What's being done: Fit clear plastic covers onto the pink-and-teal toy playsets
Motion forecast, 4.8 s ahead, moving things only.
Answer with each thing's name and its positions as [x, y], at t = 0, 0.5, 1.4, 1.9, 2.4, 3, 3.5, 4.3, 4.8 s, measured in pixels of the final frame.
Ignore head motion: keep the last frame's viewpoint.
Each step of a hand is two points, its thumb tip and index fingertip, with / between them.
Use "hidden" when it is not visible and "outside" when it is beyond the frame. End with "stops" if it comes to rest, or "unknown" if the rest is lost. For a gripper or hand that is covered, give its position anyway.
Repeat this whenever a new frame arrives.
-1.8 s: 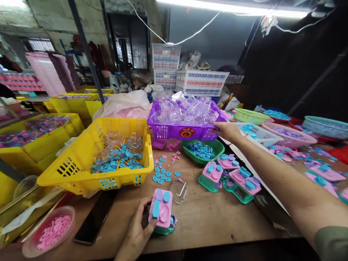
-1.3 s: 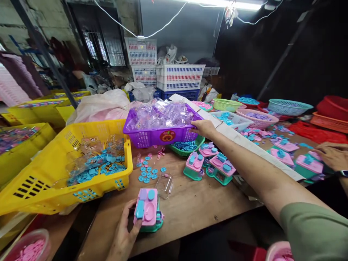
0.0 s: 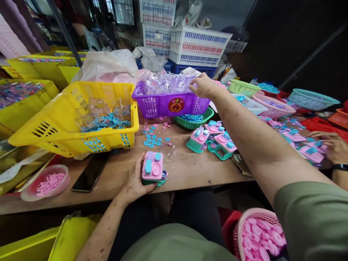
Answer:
pink-and-teal toy playset: [154, 169] [156, 169] [154, 167] [154, 166] [156, 166] [155, 168] [136, 166] stops
pink-and-teal toy playset: [198, 139] [198, 139] [198, 139] [198, 139] [198, 139] [198, 139] [198, 141] [179, 157] [178, 156]
clear plastic cover: [168, 152] [169, 154] [172, 146] [148, 164] [150, 165] [154, 164] [133, 160] stops
left hand: [155, 183]/[145, 154] [159, 186]/[146, 154] [161, 183]/[144, 155] stops
right hand: [187, 85]/[188, 86] [174, 158]/[167, 146] [163, 157]/[166, 137] [142, 159]/[136, 159] [143, 164]/[139, 161] [145, 163]/[141, 155] [193, 144]/[192, 136] [167, 92]/[166, 84] [170, 73]/[172, 71]

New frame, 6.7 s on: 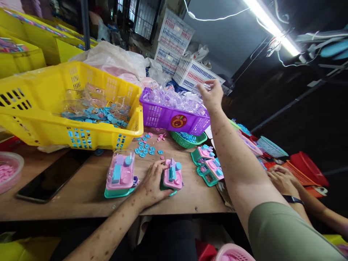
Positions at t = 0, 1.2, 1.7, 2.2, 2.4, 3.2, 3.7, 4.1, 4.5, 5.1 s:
pink-and-teal toy playset: [172, 176] [171, 178] [171, 179] [170, 178] [169, 179] [169, 180] [170, 178] [170, 176] [169, 169] [152, 160]
clear plastic cover: [206, 88] [184, 175] [178, 173] [165, 175] [165, 174] [163, 175] [165, 174] [170, 173] [171, 163] [155, 155]
left hand: [171, 191]/[169, 168] [176, 197]/[168, 163] [177, 199]/[167, 163] [176, 200]/[167, 164] [175, 198]/[168, 165] [175, 198]/[168, 168] [174, 199]/[167, 167] [175, 197]/[165, 160] [168, 183]/[178, 168] [167, 186]/[174, 170]
right hand: [196, 84]/[203, 85] [182, 177]/[179, 167] [186, 167]/[181, 159] [172, 171]/[164, 161] [170, 173]/[163, 163] [169, 173]/[163, 165] [172, 173]/[170, 164] [183, 169]/[184, 158] [182, 166]/[177, 162] [206, 177]/[217, 167]

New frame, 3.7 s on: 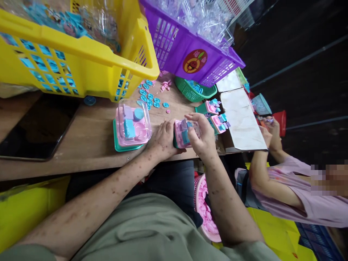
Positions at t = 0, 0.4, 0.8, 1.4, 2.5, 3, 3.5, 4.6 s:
pink-and-teal toy playset: [183, 134] [184, 132] [186, 126] [164, 115] [158, 117] stops
pink-and-teal toy playset: [219, 124] [219, 124] [219, 124] [212, 129] [183, 140] [185, 138] [186, 137] [188, 141]
clear plastic cover: [189, 132] [190, 130] [190, 120] [169, 109] [160, 110] stops
left hand: [182, 150]/[177, 122] [183, 149]/[176, 115] [184, 139]/[196, 125] [179, 141]/[187, 126] [174, 152]/[177, 124] [176, 133]/[166, 106] [183, 155]/[185, 127] [185, 159]/[182, 126]
right hand: [188, 129]/[186, 120] [199, 125]/[198, 114] [196, 122]/[188, 118] [210, 131]/[222, 122] [223, 98]/[215, 93] unknown

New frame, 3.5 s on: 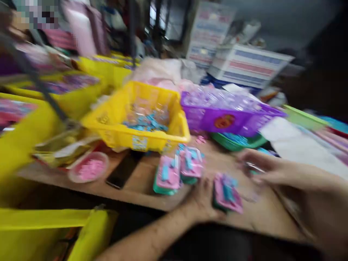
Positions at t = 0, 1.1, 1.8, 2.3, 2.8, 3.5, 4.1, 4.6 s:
pink-and-teal toy playset: [227, 194] [229, 199] [226, 198] [227, 199] [226, 199] [229, 200] [236, 197] [238, 198]
clear plastic cover: hidden [242, 201] [234, 198] [234, 197] [232, 195] [242, 196] [282, 205] [274, 212]
left hand: [228, 222]/[224, 182] [232, 229]/[217, 179] [235, 228]/[219, 181] [233, 226]/[220, 184] [234, 225]/[220, 182] [246, 231]/[223, 183] [247, 222]/[226, 183] [240, 219]/[223, 180]

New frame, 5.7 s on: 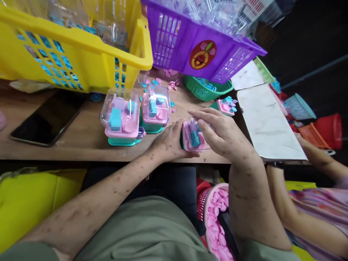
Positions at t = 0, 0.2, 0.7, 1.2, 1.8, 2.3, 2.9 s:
pink-and-teal toy playset: [123, 122] [123, 122] [123, 122] [123, 122] [123, 122] [123, 122] [107, 113]
pink-and-teal toy playset: [156, 111] [156, 111] [156, 111] [156, 111] [156, 111] [156, 111] [151, 123]
pink-and-teal toy playset: [193, 136] [192, 137] [192, 135] [193, 136] [193, 138] [193, 137] [179, 122]
clear plastic cover: [120, 112] [120, 112] [120, 112] [120, 112] [120, 112] [120, 112] [101, 106]
clear plastic cover: [156, 102] [156, 102] [156, 102] [156, 102] [156, 102] [156, 102] [152, 114]
clear plastic cover: [199, 133] [195, 133] [194, 132] [193, 134] [193, 134] [195, 134] [187, 113]
left hand: [197, 158]/[189, 124] [197, 157]/[189, 122] [195, 155]/[189, 126] [196, 156]/[189, 124] [194, 154]/[190, 126] [197, 160]/[187, 123] [148, 118]/[159, 101]
right hand: [197, 121]/[186, 113] [194, 120]/[184, 113] [187, 123]/[182, 113] [192, 122]/[184, 112] [188, 129]/[182, 113] [196, 130]/[193, 113] [183, 114]/[191, 98]

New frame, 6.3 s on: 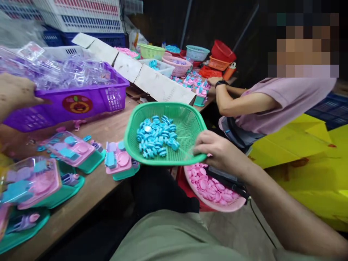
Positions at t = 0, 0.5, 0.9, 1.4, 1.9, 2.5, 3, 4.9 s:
purple basket of clear covers: hidden hidden [70, 90] [71, 92] [76, 90] [70, 79] [74, 84] [70, 77]
green basket of blue parts: [166, 134] [213, 160] [213, 160] hidden hidden hidden hidden hidden

